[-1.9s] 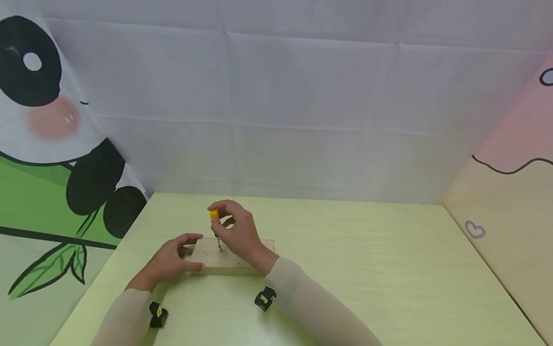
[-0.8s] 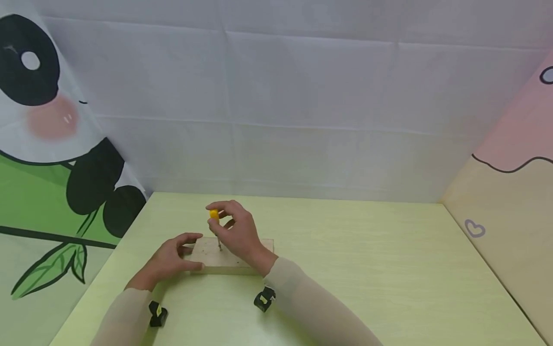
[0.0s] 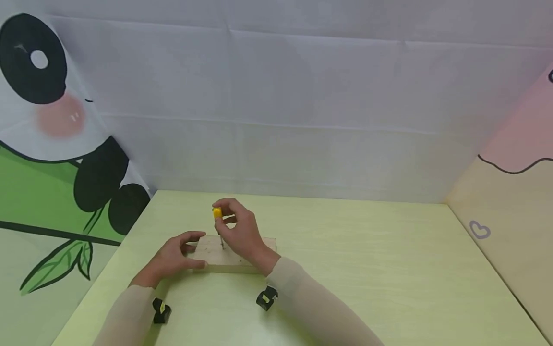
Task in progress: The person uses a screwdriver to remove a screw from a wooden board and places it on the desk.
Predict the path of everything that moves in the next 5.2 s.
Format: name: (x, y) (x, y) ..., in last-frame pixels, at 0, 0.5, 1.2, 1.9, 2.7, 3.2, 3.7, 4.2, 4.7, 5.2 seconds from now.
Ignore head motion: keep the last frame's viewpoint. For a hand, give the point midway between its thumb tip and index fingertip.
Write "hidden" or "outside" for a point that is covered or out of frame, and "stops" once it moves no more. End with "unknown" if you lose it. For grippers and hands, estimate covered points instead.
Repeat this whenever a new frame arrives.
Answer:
yellow-handled screwdriver: (219, 222) (220, 221) (223, 221) (223, 221) (222, 220) (230, 215) (256, 210) (274, 206) (279, 213) (285, 218)
left hand: (201, 246) (201, 246) (201, 246) (201, 246) (202, 246) (204, 246) (207, 241) (218, 235) (216, 244) (215, 247)
right hand: (207, 212) (206, 213) (211, 210) (210, 211) (212, 212) (220, 206) (246, 200) (264, 197) (271, 203) (279, 207)

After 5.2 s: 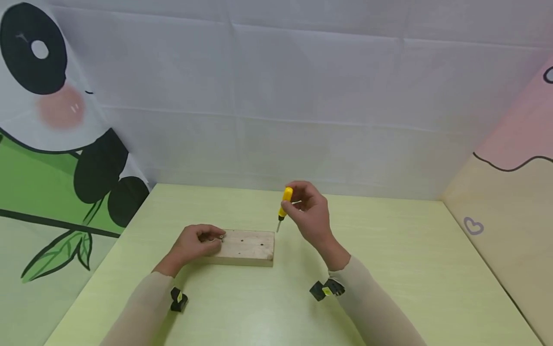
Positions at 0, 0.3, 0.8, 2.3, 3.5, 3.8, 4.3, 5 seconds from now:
yellow-handled screwdriver: (284, 206) (288, 206) (290, 203) (296, 204) (297, 203) (298, 204) (301, 204) (322, 201)
small metal screw: (222, 239) (223, 239) hidden hidden hidden hidden hidden (215, 222)
left hand: (215, 238) (216, 238) (217, 237) (218, 237) (220, 236) (220, 236) (221, 233) (209, 220)
right hand: (278, 195) (281, 195) (284, 191) (290, 193) (291, 193) (292, 192) (294, 193) (317, 186)

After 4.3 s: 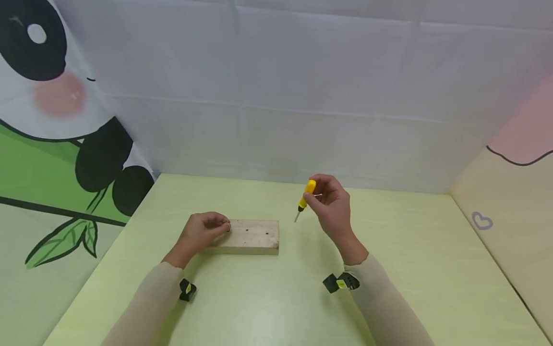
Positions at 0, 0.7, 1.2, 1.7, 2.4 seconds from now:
yellow-handled screwdriver: (305, 199) (328, 197) (338, 215) (340, 241) (339, 249)
small metal screw: hidden (219, 215) (198, 216) (191, 235) hidden
left hand: (223, 226) (211, 213) (189, 214) (182, 231) (181, 236)
right hand: (299, 187) (323, 181) (328, 196) (328, 219) (326, 231)

